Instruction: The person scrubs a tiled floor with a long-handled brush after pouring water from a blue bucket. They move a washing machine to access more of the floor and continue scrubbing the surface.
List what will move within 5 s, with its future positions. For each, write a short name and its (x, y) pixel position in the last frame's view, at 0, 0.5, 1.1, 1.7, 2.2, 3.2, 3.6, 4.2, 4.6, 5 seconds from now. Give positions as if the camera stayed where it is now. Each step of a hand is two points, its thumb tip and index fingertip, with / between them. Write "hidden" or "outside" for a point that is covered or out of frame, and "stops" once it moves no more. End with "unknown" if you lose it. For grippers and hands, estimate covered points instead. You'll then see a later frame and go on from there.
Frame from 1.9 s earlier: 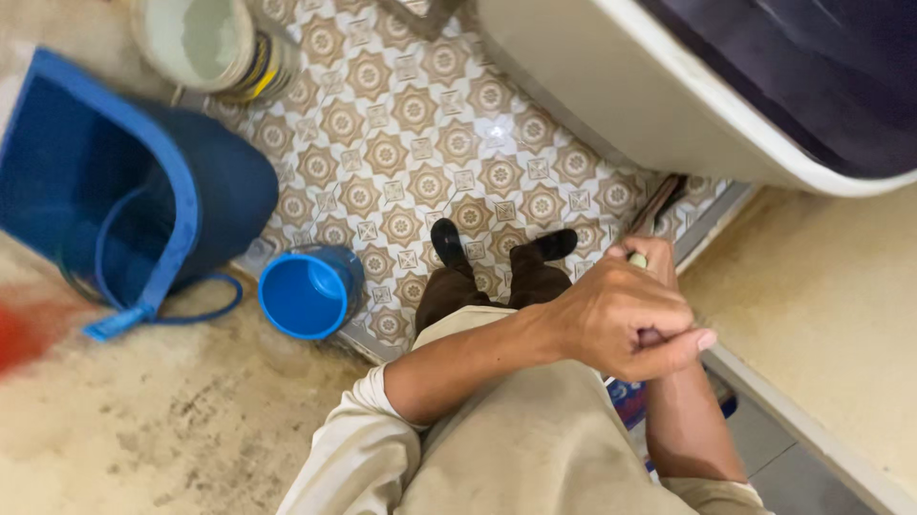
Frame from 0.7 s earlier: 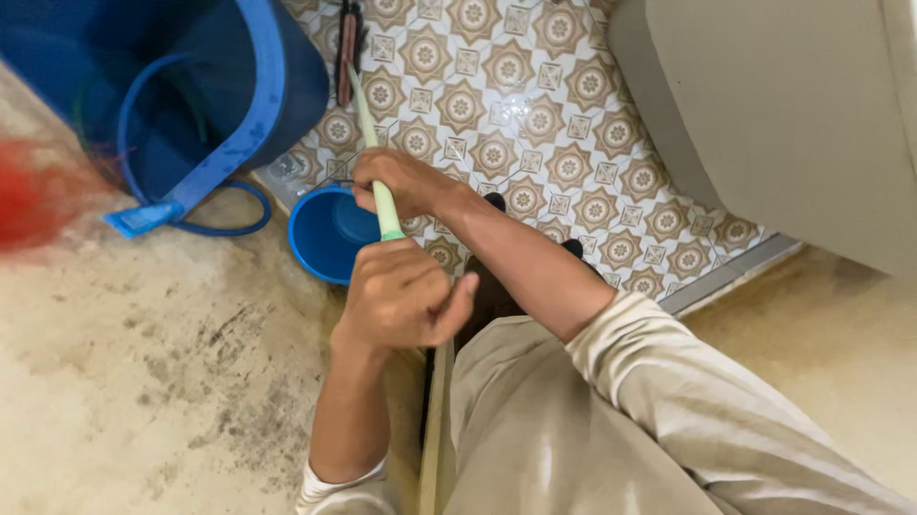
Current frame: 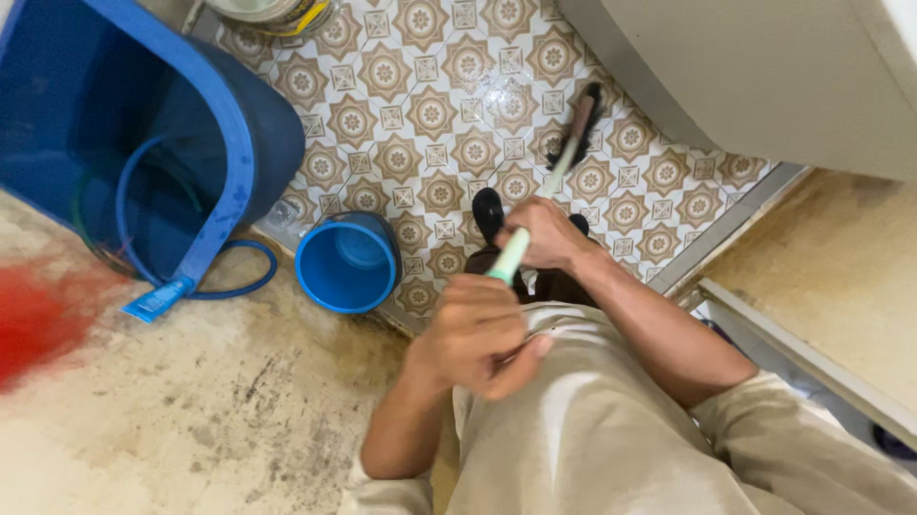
long-handled scrub brush with pale green handle: (552, 186) (459, 57) (698, 186) (750, 281) (799, 285) (910, 398) (850, 437) outside outside (760, 320)
left hand: (546, 329)/(495, 349) (503, 183)/(457, 230) (710, 274)/(667, 298) outside (850, 392)/(811, 410) outside outside outside outside (841, 437)/(793, 460)
right hand: (498, 241)/(514, 240) (383, 136)/(405, 133) (589, 230)/(606, 223) (597, 320)/(608, 312) (675, 310)/(686, 308) (757, 379)/(755, 367) (747, 367)/(742, 366) (848, 283)/(837, 298) (794, 302)/(796, 307) (680, 335)/(677, 318)

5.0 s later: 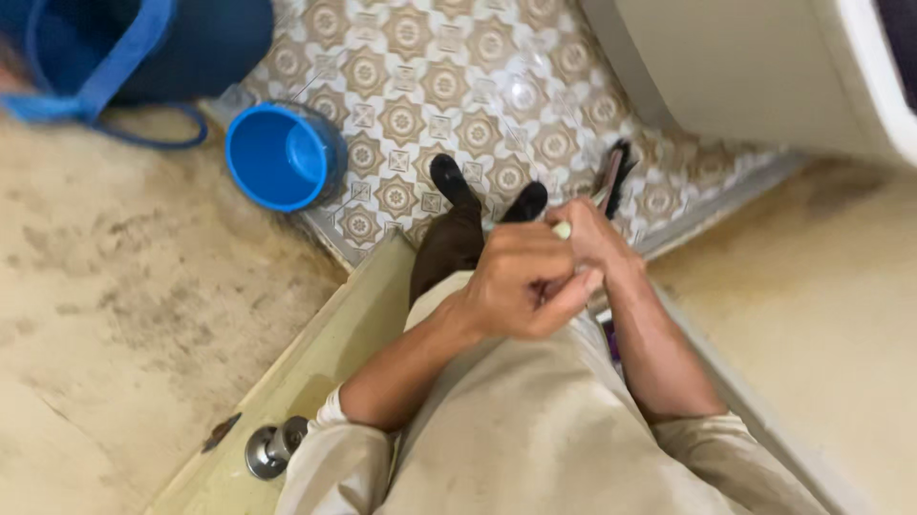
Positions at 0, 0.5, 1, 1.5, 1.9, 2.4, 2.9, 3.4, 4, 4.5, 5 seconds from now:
long-handled scrub brush with pale green handle: (596, 202) (244, 145) (193, 116) (200, 126) (195, 94) (425, 149) (411, 80) (617, 168) (560, 242) (642, 249) (499, 346)
left hand: (592, 273)/(542, 295) (277, 298)/(251, 328) (259, 170)/(256, 205) (81, 272)/(76, 311) (133, 182)/(120, 226) (363, 217)/(332, 251) (452, 182)/(411, 225) (603, 230)/(559, 261) (553, 432)/(504, 445) (592, 305)/(570, 329) (415, 497)/outside
right hand: (546, 245)/(550, 231) (321, 185)/(341, 188) (260, 147)/(270, 153) (277, 201)/(288, 199) (255, 167)/(274, 164) (422, 209)/(437, 204) (381, 116)/(401, 119) (527, 200)/(548, 204) (472, 282)/(479, 282) (576, 280)/(584, 276) (481, 368)/(485, 360)

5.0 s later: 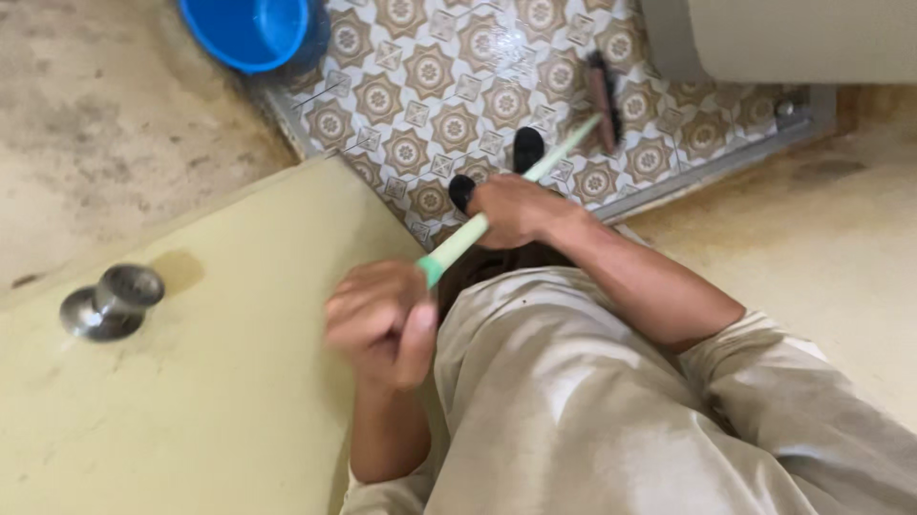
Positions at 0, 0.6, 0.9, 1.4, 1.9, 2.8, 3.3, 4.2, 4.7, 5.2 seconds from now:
long-handled scrub brush with pale green handle: (533, 175) (319, 183) (453, 179) (571, 186) (485, 117) (690, 158) outside outside outside (756, 68)
left hand: (430, 298)/(401, 331) (341, 284)/(321, 326) (421, 292)/(395, 325) (483, 286)/(464, 300) (479, 218)/(459, 260) (700, 282)/(626, 305) outside outside outside (747, 15)/(695, 38)
right hand: (482, 237)/(487, 232) (324, 233)/(341, 229) (426, 235)/(441, 229) (494, 234)/(504, 227) (406, 183)/(421, 182) (563, 210)/(570, 206) outside outside outside (612, 101)/(620, 110)

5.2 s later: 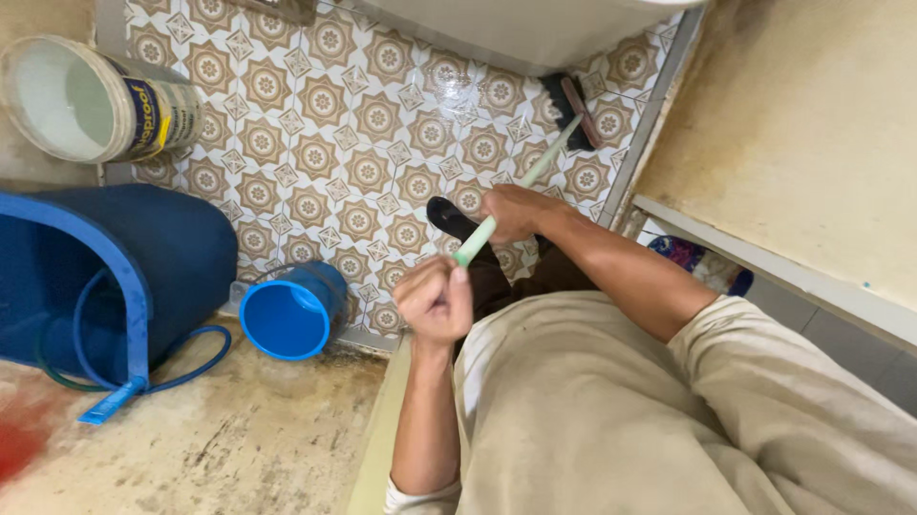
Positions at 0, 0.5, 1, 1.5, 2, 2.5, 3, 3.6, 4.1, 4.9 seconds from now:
long-handled scrub brush with pale green handle: (530, 177) (513, 245) (660, 167) (658, 127) (722, 221) (595, 348) (668, 296) (551, 353) (606, 236) (760, 188)
left hand: (453, 266)/(442, 299) (455, 385)/(455, 410) (620, 276)/(603, 308) (661, 216)/(620, 241) (779, 209)/(726, 185) (628, 339)/(620, 315) (773, 304)/(728, 276) (602, 366)/(602, 332) (668, 173)/(656, 153) (905, 232)/(910, 174)
right hand: (486, 239)/(498, 234) (453, 313)/(470, 302) (589, 222)/(598, 219) (563, 187)/(575, 182) (586, 185)/(587, 198) (548, 275)/(541, 280) (592, 218)/(586, 224) (492, 285)/(500, 287) (547, 168)/(544, 179) (656, 83)/(644, 85)

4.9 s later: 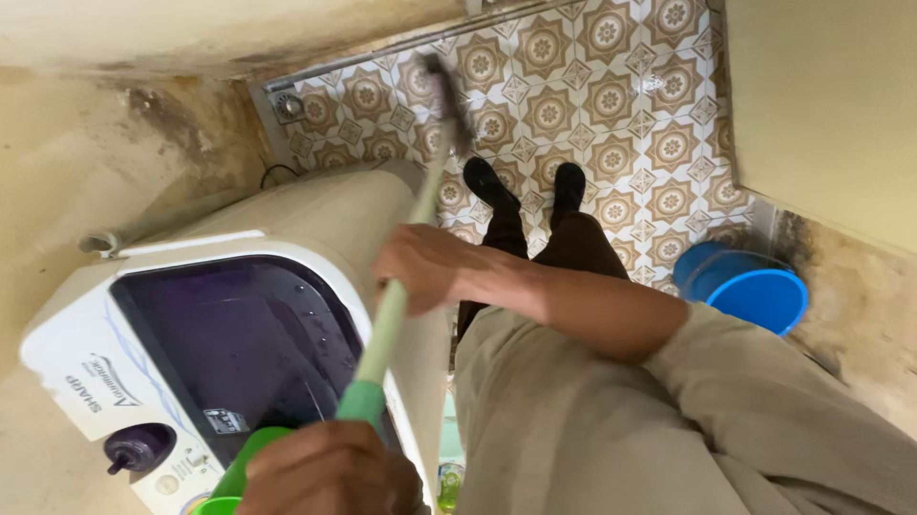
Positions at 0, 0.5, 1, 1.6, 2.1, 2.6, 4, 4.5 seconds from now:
long-handled scrub brush with pale green handle: (420, 217) (547, 168) (311, 163) (594, 211) (654, 228) (440, 165) (298, 131) (288, 178)
left hand: (420, 430)/(386, 441) (475, 243)/(467, 263) (314, 254)/(299, 298) (504, 322)/(487, 322) (585, 236)/(582, 244) (405, 268)/(385, 301) (309, 190)/(313, 230) (348, 256)/(349, 303)
right hand: (396, 296)/(401, 294) (506, 223)/(510, 212) (288, 229)/(305, 224) (491, 250)/(491, 248) (570, 242)/(581, 238) (364, 226)/(364, 221) (316, 207)/(335, 197) (324, 247)/(339, 241)

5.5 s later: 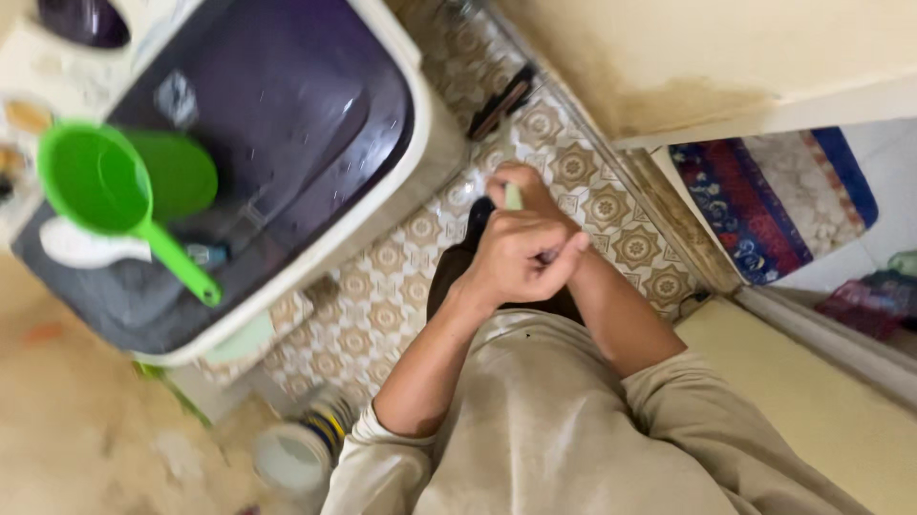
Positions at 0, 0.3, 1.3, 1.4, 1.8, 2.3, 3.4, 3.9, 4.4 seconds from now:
long-handled scrub brush with pale green handle: (510, 164) (468, 204) (449, 305) (456, 279) (473, 146) (452, 31) outside (420, 107) (390, 241)
left hand: (582, 238)/(540, 263) (558, 286)/(523, 307) outside outside/(296, 509) (321, 409)/(298, 391) (321, 283)/(301, 266) (363, 240)/(322, 220) (364, 318)/(325, 313) (362, 430)/(327, 432)
right hand: (490, 194)/(511, 202) (466, 216)/(486, 218) (438, 320)/(449, 310) (437, 288)/(454, 285) (455, 127)/(471, 152) (428, 19)/(446, 45) outside/(367, 9) (385, 65)/(408, 80) (361, 242)/(388, 248)

